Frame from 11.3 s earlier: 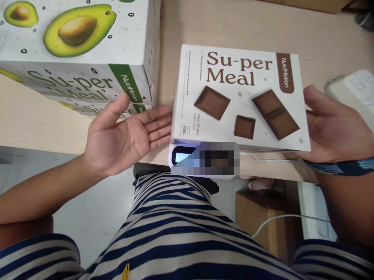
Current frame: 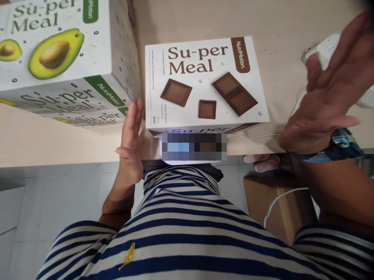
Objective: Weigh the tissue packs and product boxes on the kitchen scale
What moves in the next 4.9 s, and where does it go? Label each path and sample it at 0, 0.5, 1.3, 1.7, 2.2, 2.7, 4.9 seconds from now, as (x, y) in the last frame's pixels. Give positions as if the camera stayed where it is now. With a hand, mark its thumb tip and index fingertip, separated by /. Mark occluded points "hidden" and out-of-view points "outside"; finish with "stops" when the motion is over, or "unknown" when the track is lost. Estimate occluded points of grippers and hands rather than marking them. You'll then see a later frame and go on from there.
chocolate Su-per Meal box: (203, 86) (198, 94) (256, 75) (245, 73) (234, 7) outside (232, 7)
left hand: (114, 158)/(134, 105) (150, 166)/(141, 114) (235, 138)/(234, 91) (195, 152)/(216, 99) (180, 169)/(195, 148) (179, 170)/(195, 149) (134, 167)/(134, 100)
right hand: (345, 130)/(361, 13) (280, 126)/(262, 61) (265, 105)/(275, 73) (254, 102)/(265, 73) (233, 36)/(242, 6) (219, 19)/outside (354, 35)/outside

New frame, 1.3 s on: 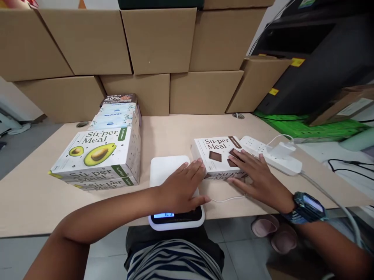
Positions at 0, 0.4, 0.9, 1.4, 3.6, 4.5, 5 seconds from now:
chocolate Su-per Meal box: (219, 156) (212, 155) (199, 122) (193, 117) (199, 121) stops
left hand: (211, 203)/(204, 167) (182, 216)/(189, 175) (169, 235)/(182, 212) (169, 237)/(183, 213) (131, 227)/(140, 173) (143, 214)/(159, 187) (144, 209)/(154, 182)
right hand: (229, 176)/(226, 157) (220, 174)/(219, 158) (200, 135)/(202, 124) (192, 126)/(195, 116) (236, 153)/(229, 123) unknown

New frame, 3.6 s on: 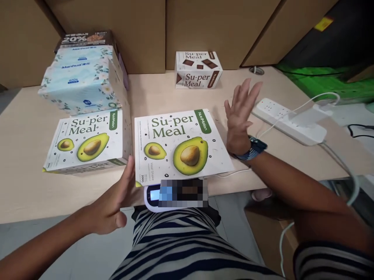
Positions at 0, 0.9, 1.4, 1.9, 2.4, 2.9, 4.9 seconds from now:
left hand: (123, 225)/(128, 155) (138, 205)/(155, 168) (139, 197)/(148, 163) (137, 193)/(142, 162) (137, 192)/(141, 162) (137, 198)/(141, 182) (113, 221)/(113, 175)

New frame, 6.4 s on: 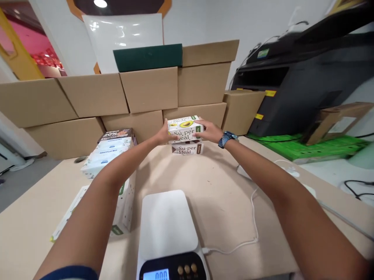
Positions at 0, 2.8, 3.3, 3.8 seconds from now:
avocado Su-per Meal box: (185, 129) (190, 132) (185, 141) (185, 141)
left hand: (179, 133)/(177, 125) (182, 148)/(187, 123) (51, 207)/(58, 194) (78, 231)/(106, 223)

